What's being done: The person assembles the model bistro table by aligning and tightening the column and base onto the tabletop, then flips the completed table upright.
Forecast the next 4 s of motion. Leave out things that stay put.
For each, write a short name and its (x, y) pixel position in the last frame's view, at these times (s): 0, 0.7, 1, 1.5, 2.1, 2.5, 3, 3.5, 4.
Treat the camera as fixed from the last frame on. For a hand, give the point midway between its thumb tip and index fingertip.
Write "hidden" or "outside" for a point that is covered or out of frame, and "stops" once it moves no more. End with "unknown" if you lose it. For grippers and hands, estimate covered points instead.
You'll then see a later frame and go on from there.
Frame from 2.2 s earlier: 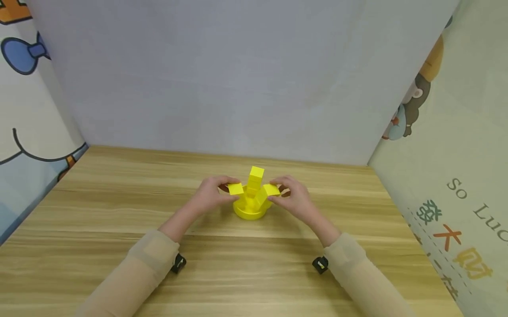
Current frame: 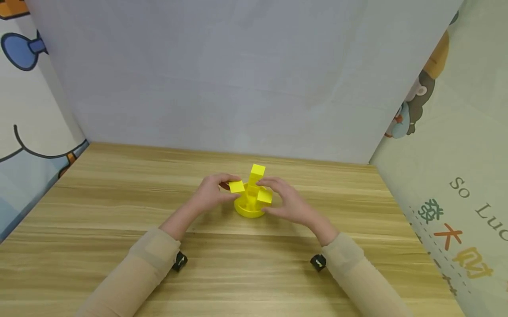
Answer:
yellow square table leg: (263, 199) (261, 197) (259, 196) (258, 193) (256, 191) (256, 191) (263, 190) (265, 191) (264, 194)
right hand: (257, 194) (258, 194) (256, 193) (254, 189) (253, 184) (253, 187) (258, 184) (259, 183) (262, 186)

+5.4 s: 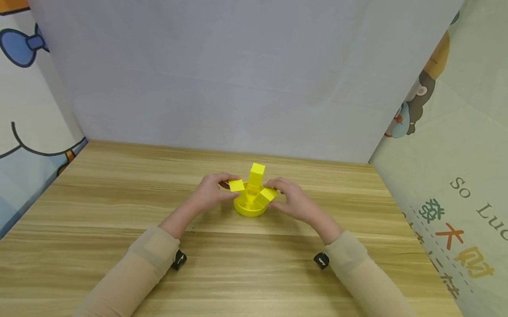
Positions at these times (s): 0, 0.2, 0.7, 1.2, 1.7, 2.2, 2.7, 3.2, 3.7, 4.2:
yellow round model table with legs: hidden (251, 203) (251, 202) (250, 197) (255, 191) (259, 193) (265, 189) (260, 195) (256, 191) (255, 192)
yellow square table leg: (265, 197) (265, 197) (266, 195) (266, 186) (272, 171) (276, 174) (285, 170) hidden hidden hidden
right hand: (262, 194) (263, 194) (263, 192) (264, 193) (262, 193) (266, 193) (276, 185) (272, 184) (268, 190) (264, 192)

